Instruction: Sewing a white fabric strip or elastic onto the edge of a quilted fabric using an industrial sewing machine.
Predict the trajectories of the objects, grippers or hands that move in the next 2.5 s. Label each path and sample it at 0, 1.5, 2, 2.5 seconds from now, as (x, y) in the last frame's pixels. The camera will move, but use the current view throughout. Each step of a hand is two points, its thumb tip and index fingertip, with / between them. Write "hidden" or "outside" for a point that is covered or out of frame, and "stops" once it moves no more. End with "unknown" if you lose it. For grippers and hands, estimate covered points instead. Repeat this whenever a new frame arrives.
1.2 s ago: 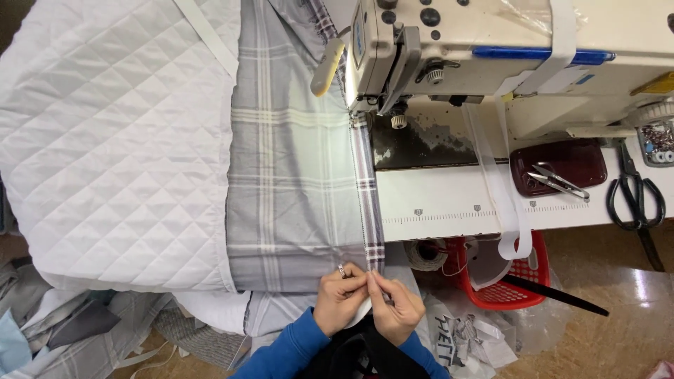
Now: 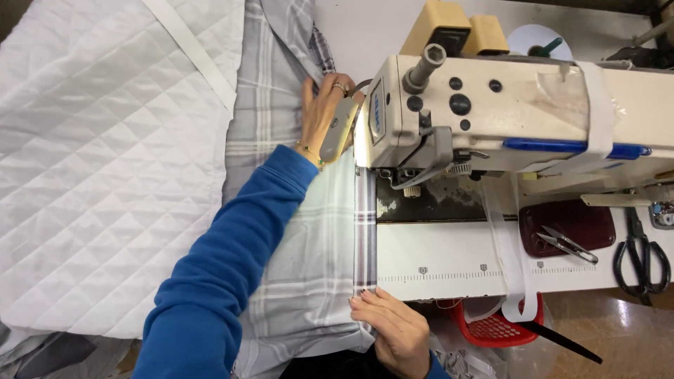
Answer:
white elastic strip: (321, 346) (337, 268) (369, 272) (398, 276)
left hand: (355, 113)/(357, 102) (363, 90)/(369, 92) (340, 86)/(335, 81) (347, 19)/outside
right hand: (377, 312)/(353, 313) (358, 235)/(350, 231) unknown

